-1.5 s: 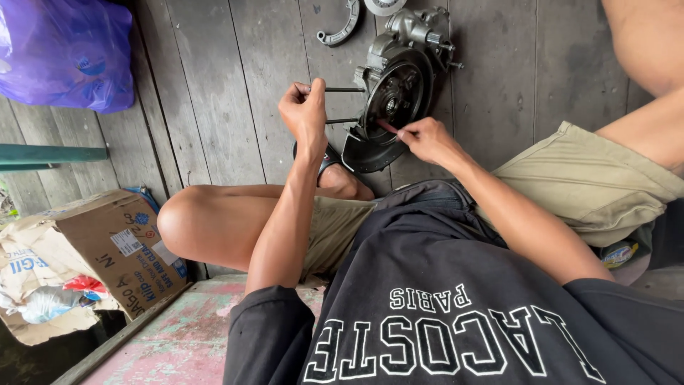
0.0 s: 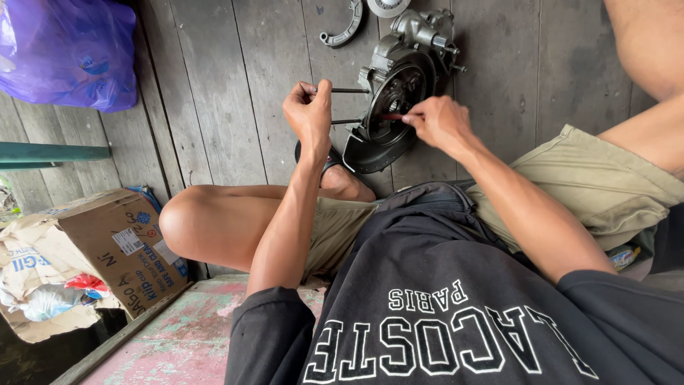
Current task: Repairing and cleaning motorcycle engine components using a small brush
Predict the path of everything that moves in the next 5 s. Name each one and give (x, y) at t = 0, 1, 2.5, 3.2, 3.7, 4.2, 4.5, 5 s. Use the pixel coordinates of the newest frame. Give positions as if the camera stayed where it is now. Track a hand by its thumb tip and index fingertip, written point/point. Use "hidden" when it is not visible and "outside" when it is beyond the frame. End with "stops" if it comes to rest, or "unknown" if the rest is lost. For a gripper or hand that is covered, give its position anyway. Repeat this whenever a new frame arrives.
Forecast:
small red brush: (399, 117) (399, 118) (412, 97) (420, 115) (426, 87) (413, 93) (410, 99) (408, 104)
left hand: (326, 88)/(321, 98) (326, 88)/(322, 97) (333, 91)/(330, 100) (330, 90)/(327, 99) (330, 91)/(327, 99) (335, 90)/(332, 101) stops
right hand: (411, 121)/(409, 120) (413, 122)/(409, 134) (421, 101)/(420, 129) (422, 120)/(423, 143) (436, 96)/(437, 123) (425, 98)/(420, 130) (415, 108)/(412, 139) (415, 115)/(415, 145)

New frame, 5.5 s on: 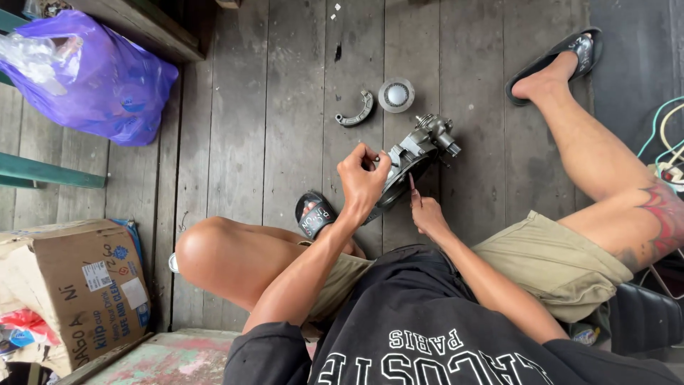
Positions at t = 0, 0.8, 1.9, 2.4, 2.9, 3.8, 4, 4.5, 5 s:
small red brush: (413, 185) (440, 143) (449, 115) (426, 125) (453, 99) (408, 175) (411, 179) (397, 188) (407, 195)
left hand: (380, 155)/(378, 164) (395, 161)/(392, 172) (403, 166)/(397, 173) (406, 167)/(397, 176) (404, 167)/(397, 168) (380, 149)/(376, 158) (382, 151)/(379, 160) (387, 152)/(382, 158) (402, 157)/(395, 163)
right hand: (417, 190)/(412, 215) (450, 146)/(455, 172) (458, 119)/(469, 134) (427, 122)/(451, 125) (465, 97)/(481, 87) (416, 184)/(421, 202) (418, 189)/(421, 201) (399, 193)/(409, 208) (409, 198)/(420, 219)

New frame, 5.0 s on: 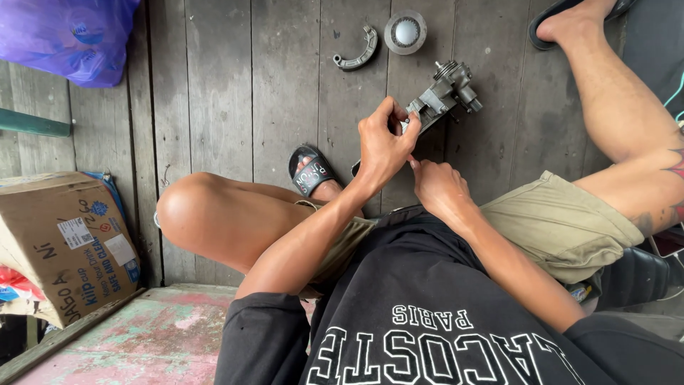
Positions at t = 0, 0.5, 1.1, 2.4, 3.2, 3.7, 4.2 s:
grey metal engine crankcase: (427, 110) (424, 110) (427, 110) (426, 113) (428, 112) (431, 114) (446, 129)
small red brush: (410, 159) (444, 152) (444, 146) (434, 152) (429, 148) (410, 146) (426, 147)
left hand: (413, 116)/(404, 123) (396, 112)/(390, 119) (412, 117)/(404, 124) (410, 122)/(402, 129) (412, 122)/(405, 128) (401, 127)/(393, 133) (409, 125)/(405, 132)
right hand: (414, 163)/(423, 185) (449, 176)/(443, 159) (452, 162)/(446, 144) (439, 165)/(435, 159) (439, 164)/(435, 160) (419, 161)/(416, 157) (438, 164)/(432, 158)

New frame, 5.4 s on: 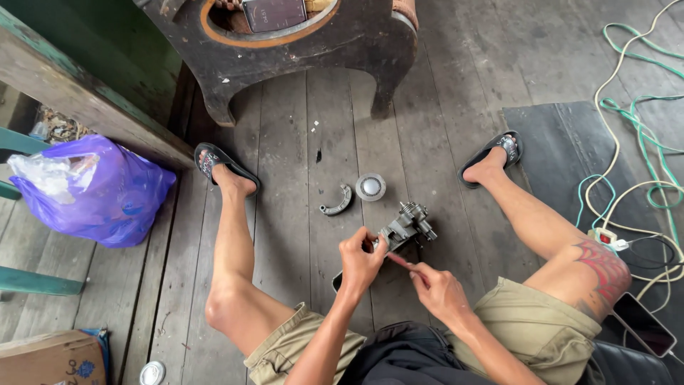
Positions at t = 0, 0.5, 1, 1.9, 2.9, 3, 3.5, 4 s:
small red brush: (402, 262) (406, 256) (408, 245) (411, 257) (416, 234) (417, 235) (431, 250) (435, 258)
left hand: (381, 237)/(373, 247) (363, 233)/(367, 241) (370, 245)/(379, 263) (370, 253)/(373, 282) (323, 262)/(363, 237) (355, 257)/(370, 246) (395, 278)/(398, 277) (396, 277)/(399, 277)
right hand: (416, 278)/(411, 271) (416, 273)/(411, 265) (419, 261)/(414, 255) (421, 271)/(417, 270) (427, 248)/(421, 244) (429, 250)/(421, 244) (443, 265)/(436, 261) (451, 274)/(442, 267)

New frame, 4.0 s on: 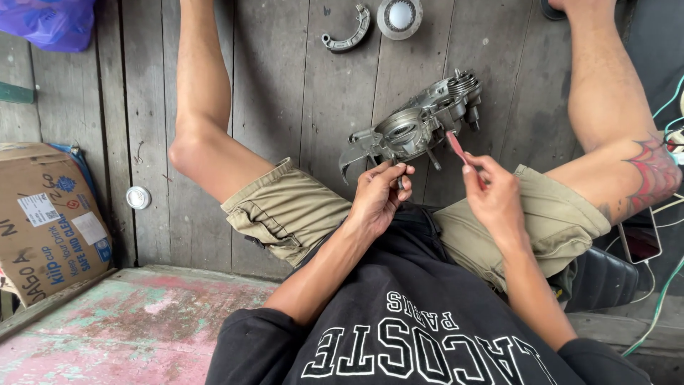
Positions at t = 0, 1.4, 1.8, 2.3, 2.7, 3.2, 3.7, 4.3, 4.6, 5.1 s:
small red brush: (457, 149) (438, 105) (424, 116) (433, 126) (434, 143) (436, 138) (433, 125) (441, 138) (419, 146) (432, 155)
left hand: (404, 165)/(407, 163) (400, 150)/(401, 151) (404, 150)/(404, 152) (400, 148)/(401, 151) (392, 143)/(394, 141) (394, 145)/(396, 144) (389, 145)/(390, 142) (385, 141)/(385, 138) (386, 139)/(384, 135) (391, 144)/(391, 142)
right hand: (471, 172)/(462, 161) (448, 124)/(441, 114) (433, 134)/(426, 126) (445, 147)/(437, 137) (443, 160)/(436, 153) (446, 159)/(439, 152) (442, 145)/(436, 137) (452, 161)/(446, 151) (428, 163)/(423, 157) (442, 173)/(437, 169)

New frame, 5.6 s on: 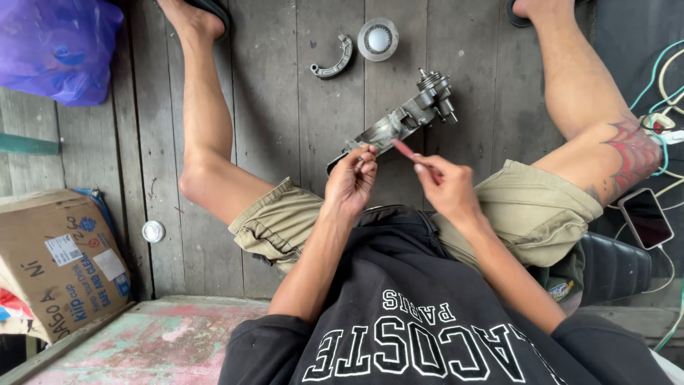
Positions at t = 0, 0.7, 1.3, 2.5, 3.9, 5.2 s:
grey metal engine crankcase: (393, 124) (394, 127) (398, 118) (369, 103) stops
small red brush: (408, 153) (426, 105) (433, 97) (410, 119) (408, 99) (399, 121)
left hand: (370, 148)/(368, 143) (363, 151)/(359, 146) (339, 143)/(362, 136) (341, 106)/(324, 121) (345, 97)/(337, 110) (336, 87)/(328, 98)
right hand: (418, 167)/(413, 161) (436, 122)/(432, 116) (440, 114)/(436, 109) (419, 137)/(413, 127) (416, 114)/(413, 112) (409, 140)/(406, 133)

